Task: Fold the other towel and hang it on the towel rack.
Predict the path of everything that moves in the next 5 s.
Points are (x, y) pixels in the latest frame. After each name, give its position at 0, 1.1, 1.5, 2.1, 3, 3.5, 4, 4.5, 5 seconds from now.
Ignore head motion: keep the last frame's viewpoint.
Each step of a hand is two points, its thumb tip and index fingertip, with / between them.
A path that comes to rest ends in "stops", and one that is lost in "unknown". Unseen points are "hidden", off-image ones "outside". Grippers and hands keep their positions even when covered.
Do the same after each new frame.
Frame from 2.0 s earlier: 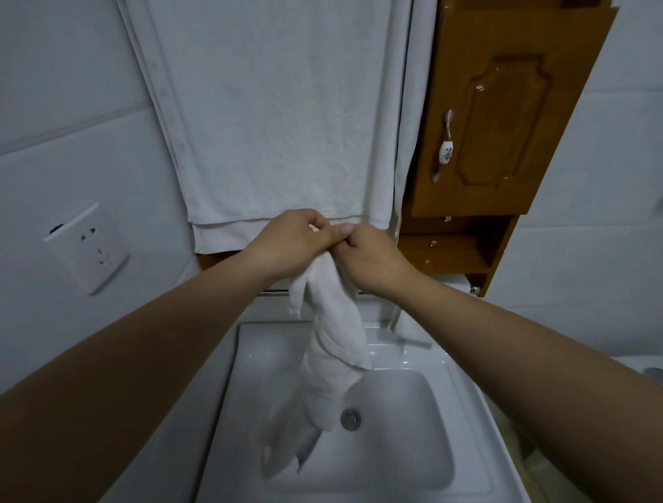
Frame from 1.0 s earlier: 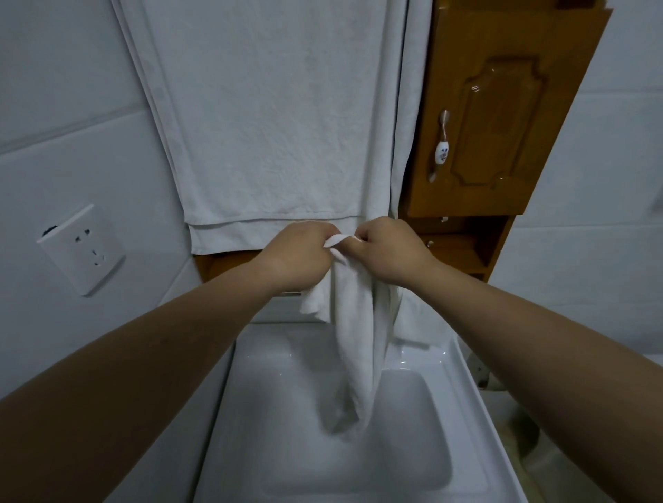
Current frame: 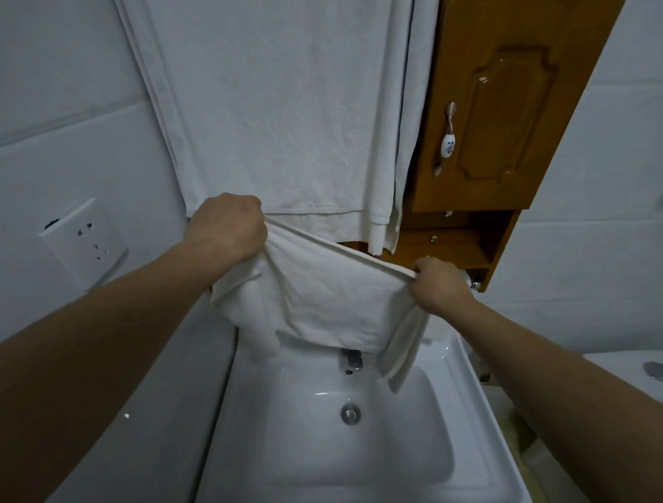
small white hand towel: (321, 296) (359, 318) (367, 316) (348, 304) (337, 318) (374, 354) (352, 302) (380, 321) (331, 342)
left hand: (244, 218)/(246, 223) (374, 244)/(381, 242) (362, 213)/(366, 251) (314, 231)/(313, 241) (286, 245)/(272, 246) (364, 225)/(365, 225) (334, 239)/(347, 241) (310, 245)/(321, 249) (347, 253)/(350, 255)
right hand: (417, 280)/(409, 279) (363, 256)/(381, 264) (365, 229)/(375, 237) (380, 239)/(375, 248) (403, 238)/(392, 240) (352, 253)/(352, 268) (388, 231)/(388, 249) (398, 237)/(398, 254) (360, 269)/(345, 263)

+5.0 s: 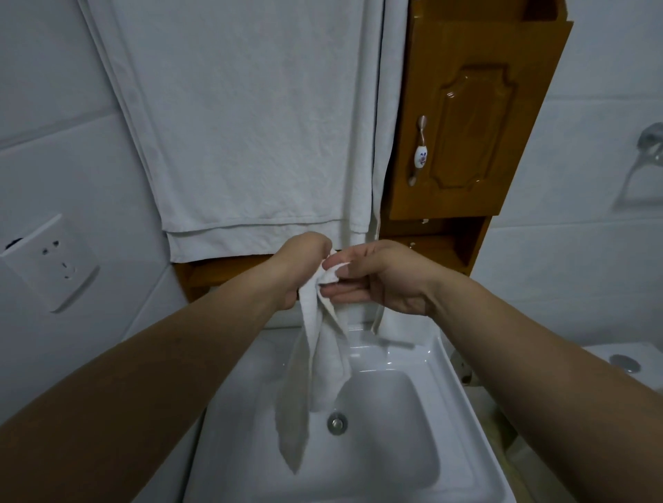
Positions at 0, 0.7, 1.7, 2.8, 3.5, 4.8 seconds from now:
small white hand towel: (313, 353) (351, 332) (363, 334) (382, 329) (382, 327) (389, 331)
left hand: (327, 263)/(329, 265) (342, 253)/(344, 262) (361, 240)/(378, 242) (353, 269)/(349, 261) (367, 292)/(368, 274) (368, 322)/(372, 317)
right hand: (340, 278)/(325, 273) (330, 264)/(328, 259) (348, 227)/(340, 218) (361, 218)/(356, 220) (363, 217)/(356, 219) (386, 213)/(377, 216)

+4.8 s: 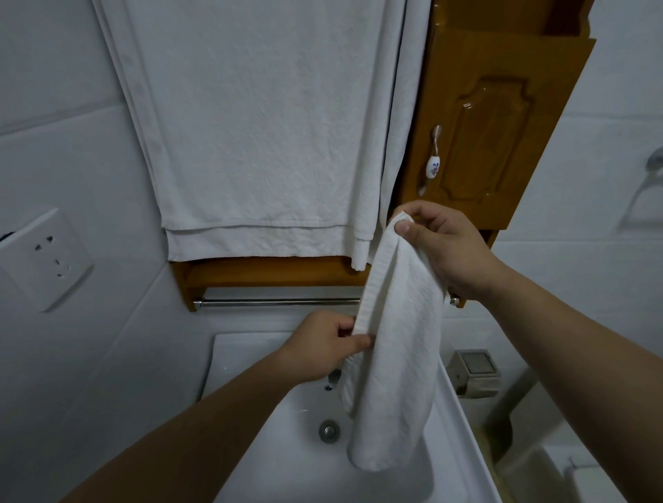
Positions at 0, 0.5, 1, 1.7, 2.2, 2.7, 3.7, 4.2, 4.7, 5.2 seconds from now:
small white hand towel: (396, 347) (387, 341) (366, 313) (380, 315) (365, 320) (348, 325) (366, 319) (352, 360) (355, 359) (376, 369)
left hand: (373, 336)/(377, 331) (334, 332)/(322, 350) (317, 289)/(315, 283) (306, 299)/(297, 308) (288, 291)/(283, 304) (298, 271)/(288, 273) (339, 255)/(343, 262) (347, 272)/(363, 265) (340, 281)/(357, 276) (366, 276)/(363, 271)
right hand: (399, 225)/(390, 228) (430, 223)/(421, 227) (451, 222)/(443, 226) (452, 188)/(444, 188) (458, 208)/(451, 209) (440, 228)/(437, 230) (408, 229)/(406, 228) (359, 258)/(352, 257) (374, 284)/(364, 275) (394, 263)/(374, 260)

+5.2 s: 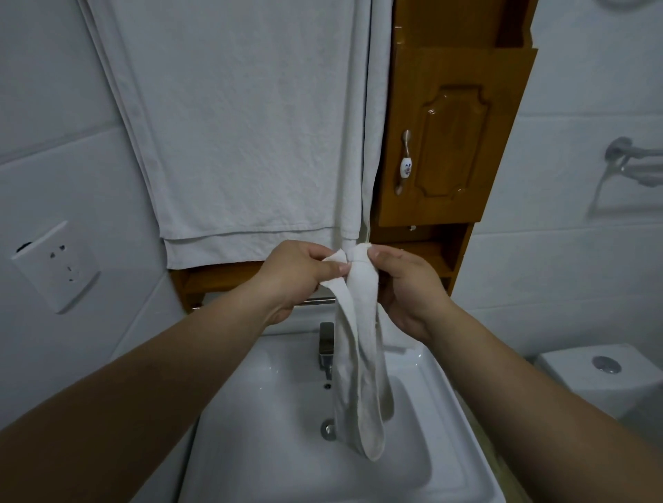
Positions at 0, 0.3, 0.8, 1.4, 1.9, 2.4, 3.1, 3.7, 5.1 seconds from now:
small white hand towel: (360, 347) (352, 342) (348, 347) (335, 343) (343, 350) (346, 354) (347, 346) (354, 328) (363, 311)
left hand: (347, 265)/(345, 262) (344, 263)/(340, 250) (338, 270)/(358, 267) (333, 266)/(348, 262) (322, 278)/(347, 266) (323, 278)/(324, 259) (330, 286)/(324, 299) (325, 295)/(324, 264) (367, 307)/(355, 298)
right hand: (371, 253)/(354, 251) (366, 256)/(349, 256) (349, 255)/(347, 251) (336, 265)/(333, 255) (318, 277)/(322, 264) (330, 283)/(330, 272) (349, 257)/(346, 263) (359, 246)/(349, 255) (363, 234)/(354, 235)

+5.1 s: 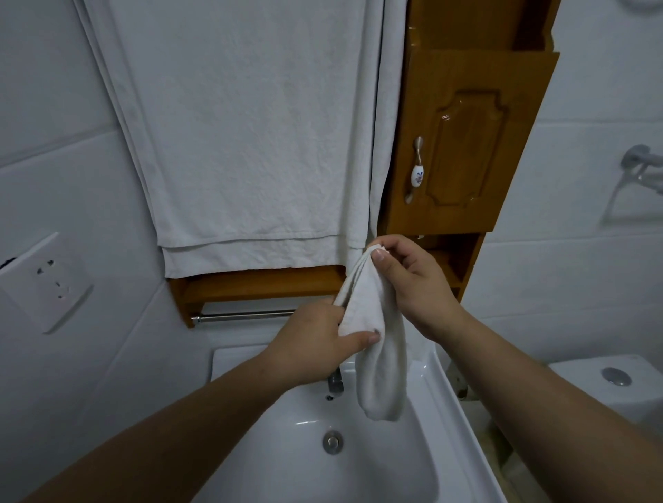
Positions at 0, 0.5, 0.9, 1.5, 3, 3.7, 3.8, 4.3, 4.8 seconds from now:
small white hand towel: (375, 332) (362, 342) (354, 342) (350, 352) (363, 342) (367, 354) (368, 355) (376, 346) (356, 362)
left hand: (379, 329)/(365, 316) (342, 303)/(323, 306) (337, 296)/(338, 284) (322, 291)/(331, 289) (337, 299)/(337, 290) (354, 326)/(349, 303) (349, 325)/(341, 305) (336, 337)/(326, 330) (327, 314)/(307, 239)
right hand: (375, 249)/(365, 250) (391, 252)/(381, 253) (389, 247)/(377, 248) (384, 250)/(373, 250) (363, 269)/(357, 263) (370, 271)/(363, 266) (375, 269)/(366, 263) (404, 264)/(393, 263) (406, 266)/(398, 265)

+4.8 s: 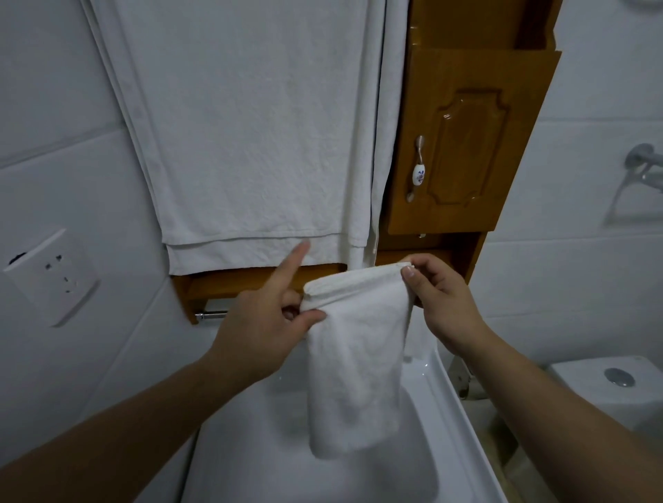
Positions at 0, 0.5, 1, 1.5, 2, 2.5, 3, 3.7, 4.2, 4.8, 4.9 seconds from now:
small white hand towel: (355, 358) (344, 327) (339, 336) (339, 324) (320, 297) (284, 340) (258, 351) (252, 333) (256, 329) (260, 338) (260, 337)
left hand: (326, 310)/(307, 236) (301, 279)/(306, 277) (304, 286)/(303, 274) (298, 263)/(299, 260) (299, 252)/(283, 260) (250, 282)/(230, 295) (222, 319)/(221, 327) (224, 309)/(219, 315) (229, 308)/(225, 308) (263, 309)/(247, 313) (264, 309)/(248, 311)
right hand: (406, 264)/(398, 263) (379, 266)/(380, 251) (375, 251)/(372, 244) (368, 234)/(364, 225) (339, 232)/(337, 229) (307, 278)/(310, 271) (277, 315)/(275, 312) (265, 308)/(273, 308) (262, 302)/(278, 313) (282, 296)/(294, 308) (290, 298)/(310, 313)

